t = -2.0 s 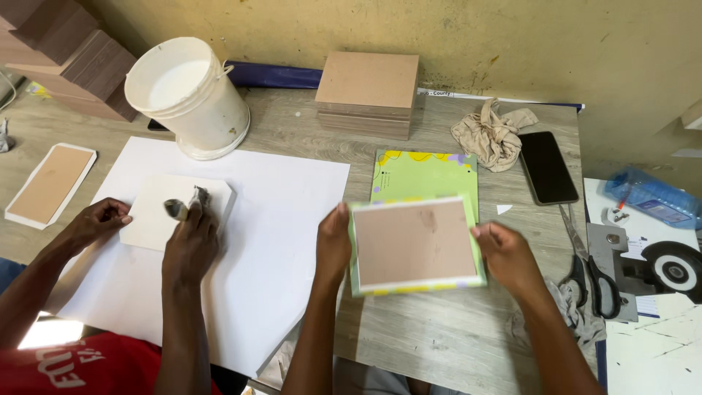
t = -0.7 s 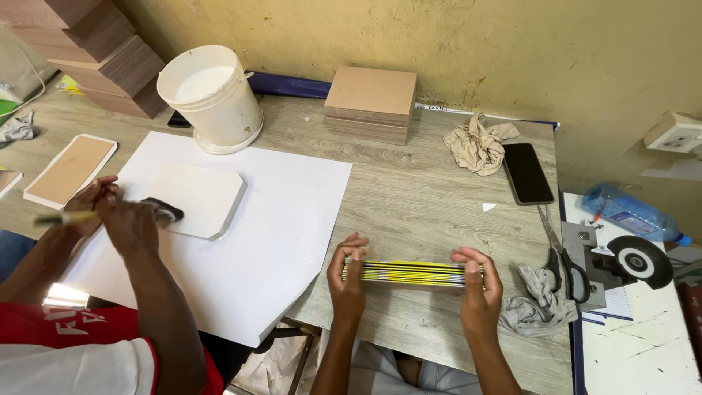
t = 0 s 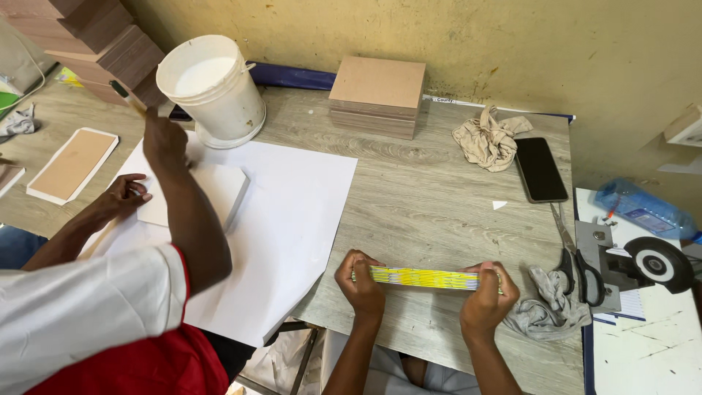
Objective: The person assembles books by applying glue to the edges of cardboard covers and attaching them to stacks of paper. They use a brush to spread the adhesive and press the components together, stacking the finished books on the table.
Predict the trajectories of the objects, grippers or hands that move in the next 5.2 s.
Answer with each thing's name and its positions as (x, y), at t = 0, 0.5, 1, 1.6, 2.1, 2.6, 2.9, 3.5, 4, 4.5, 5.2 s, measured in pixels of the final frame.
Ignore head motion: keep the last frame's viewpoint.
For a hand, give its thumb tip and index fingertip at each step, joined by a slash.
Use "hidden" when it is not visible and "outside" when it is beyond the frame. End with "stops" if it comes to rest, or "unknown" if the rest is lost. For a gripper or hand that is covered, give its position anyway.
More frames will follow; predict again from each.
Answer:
stack of green and yellow book covers: (426, 279) (438, 274) (427, 259) (428, 279) (423, 282) (447, 279) (427, 281) (419, 282) (422, 288) (428, 292) (479, 285)
left hand: (359, 258)/(378, 270) (439, 297)/(424, 263) (390, 264)/(387, 248) (391, 284)/(372, 257) (405, 308)/(361, 231) (451, 297)/(440, 282) (368, 284)/(372, 261) (366, 287)/(370, 272) (367, 296)/(370, 281) (373, 298)/(375, 285) (461, 301)/(463, 280)
right hand: (486, 268)/(466, 276) (482, 265)/(468, 278) (449, 291)/(454, 261) (451, 296)/(443, 295) (447, 297)/(438, 294) (441, 306)/(453, 275) (483, 304)/(480, 279) (471, 297)/(468, 278) (467, 300)/(467, 287) (468, 312)/(486, 264) (458, 298)/(457, 313)

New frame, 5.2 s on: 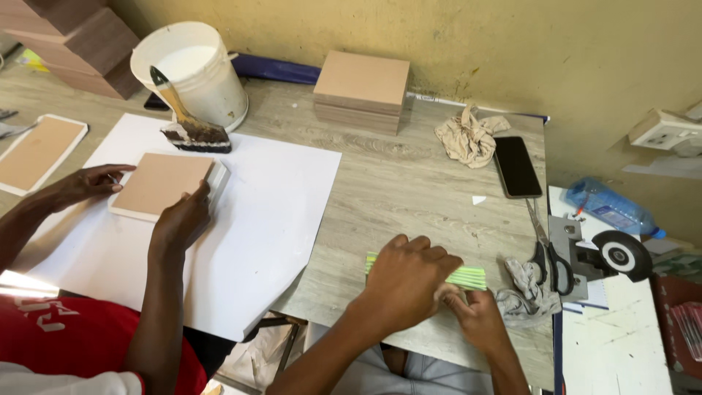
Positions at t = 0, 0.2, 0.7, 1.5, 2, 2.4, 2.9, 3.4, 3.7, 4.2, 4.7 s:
stack of green and yellow book covers: (465, 276) (464, 274) (436, 271) (396, 258) (409, 258) (434, 307) (453, 330) (448, 335) (431, 299) (407, 272) (406, 274)
left hand: (450, 291)/(451, 271) (455, 287)/(454, 265) (425, 280)/(396, 266) (393, 263)/(395, 247) (381, 268)/(382, 250) (349, 274)/(361, 271) (372, 302)/(382, 285) (370, 288)/(380, 285) (350, 259)/(364, 266) (339, 256)/(353, 252) (333, 256)/(354, 262)
right hand: (444, 291)/(443, 305) (477, 299)/(465, 260) (460, 284)/(464, 261) (404, 269)/(410, 247) (430, 251)/(432, 231) (504, 281)/(490, 279) (525, 301)/(505, 292) (519, 312)/(504, 298) (494, 294)/(486, 277) (444, 288)/(456, 250) (455, 268)/(450, 275)

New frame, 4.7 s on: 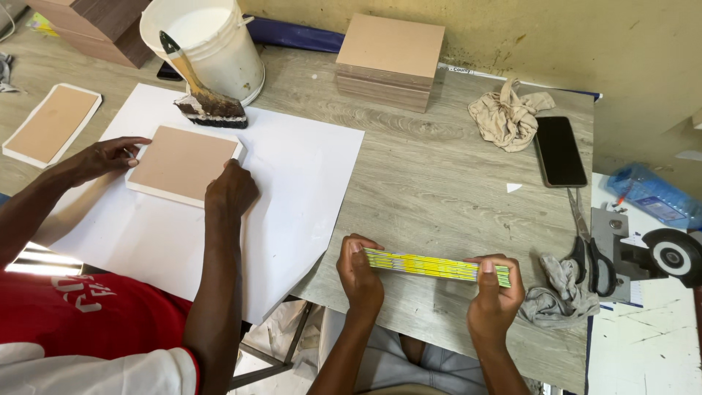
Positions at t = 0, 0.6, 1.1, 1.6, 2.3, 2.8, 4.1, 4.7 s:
stack of green and yellow book covers: (432, 267) (429, 266) (432, 264) (424, 279) (438, 280) (436, 274) (416, 276) (472, 290)
left hand: (354, 244)/(376, 251) (388, 267)/(380, 253) (382, 278)/(378, 250) (372, 249)/(373, 263) (381, 290)/(390, 268) (378, 283)/(387, 265) (382, 282)/(389, 266) (465, 301)/(464, 289)
right hand: (487, 263)/(480, 270) (492, 256)/(482, 265) (491, 249)/(479, 258) (477, 269)/(471, 257) (486, 289)/(480, 270) (484, 287)/(480, 268) (426, 296)/(419, 260) (460, 298)/(455, 281)

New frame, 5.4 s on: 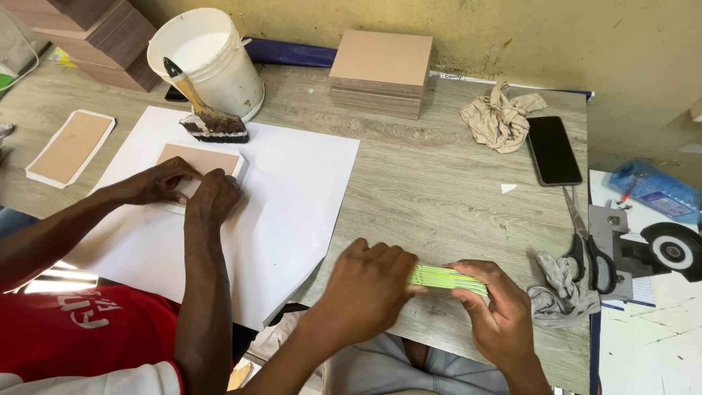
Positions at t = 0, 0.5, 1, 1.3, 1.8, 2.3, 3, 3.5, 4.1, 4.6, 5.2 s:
stack of green and yellow book covers: (437, 279) (424, 282) (424, 281) (435, 273) (390, 251) (369, 246) (410, 258) (335, 246) (381, 248) (430, 266) (441, 228)
left hand: (430, 288)/(404, 275) (379, 284)/(388, 265) (378, 281)/(389, 261) (400, 265)/(405, 249) (467, 285)/(463, 270) (467, 287)/(459, 255) (354, 256)/(359, 239) (454, 288)/(443, 259) (478, 286)/(474, 246) (394, 265)/(393, 250) (407, 236)/(402, 229)
right hand: (455, 287)/(455, 267) (460, 294)/(457, 270) (469, 291)/(454, 269) (493, 284)/(476, 258) (474, 288)/(464, 281) (462, 282)/(464, 258) (464, 280)/(466, 259) (446, 290)/(448, 275) (468, 278)/(463, 268) (470, 278)/(474, 250) (460, 242)/(473, 218)

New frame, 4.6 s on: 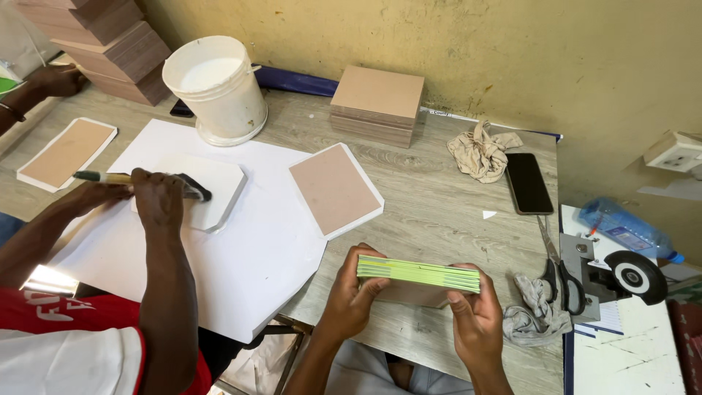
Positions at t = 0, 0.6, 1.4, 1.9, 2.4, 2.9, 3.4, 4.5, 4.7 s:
stack of green and yellow book covers: (417, 280) (428, 248) (439, 178) (437, 185) stops
cardboard cover with white paper border: (336, 190) (336, 190) (336, 190) (336, 190) (336, 190) (334, 207) (389, 318) (401, 291) (389, 294)
left hand: (386, 274)/(385, 262) (396, 252)/(392, 246) (423, 183)/(403, 171) (361, 200)/(355, 193) (282, 208)/(288, 215) (319, 239)/(315, 224) (339, 325)/(342, 310) (368, 251)/(379, 240) (422, 279)/(415, 250)
right hand: (453, 292)/(457, 267) (445, 261)/(457, 239) (456, 191)/(474, 184) (459, 188)/(472, 175) (458, 342)/(449, 338) (465, 340)/(452, 336) (425, 304)/(420, 299) (433, 276)/(440, 260) (427, 281)/(439, 264)

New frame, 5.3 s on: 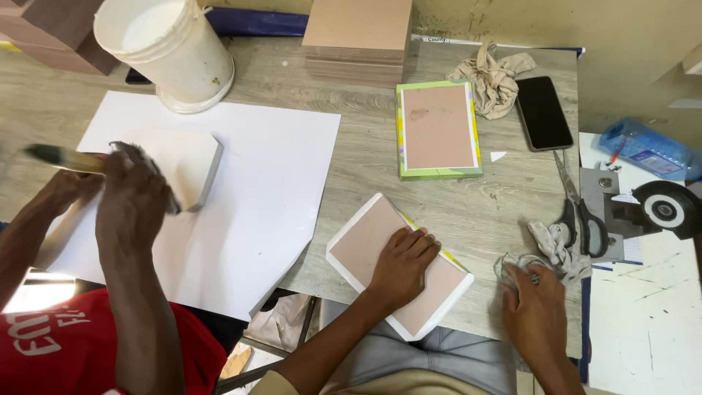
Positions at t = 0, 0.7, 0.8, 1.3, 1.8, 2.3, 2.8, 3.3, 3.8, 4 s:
grey rag: (543, 258) (477, 206) (484, 213) (490, 223) (477, 207) (463, 202) (486, 236) (469, 219) (543, 263) (543, 263)
left hand: (421, 259)/(438, 246) (422, 255)/(432, 232) (418, 257)/(431, 227) (428, 257)/(421, 222) (432, 267)/(412, 222) (396, 240)/(397, 226) (377, 242)/(387, 231) (376, 242)/(385, 229) (348, 319)/(347, 308) (366, 325)/(362, 311)
right hand: (505, 290)/(509, 266) (436, 245)/(437, 249) (456, 259)/(456, 267) (448, 256)/(440, 245) (429, 240)/(422, 242) (398, 212)/(399, 212) (458, 281)/(459, 286) (442, 262)/(430, 268) (491, 265)/(502, 238) (444, 278)/(443, 261)

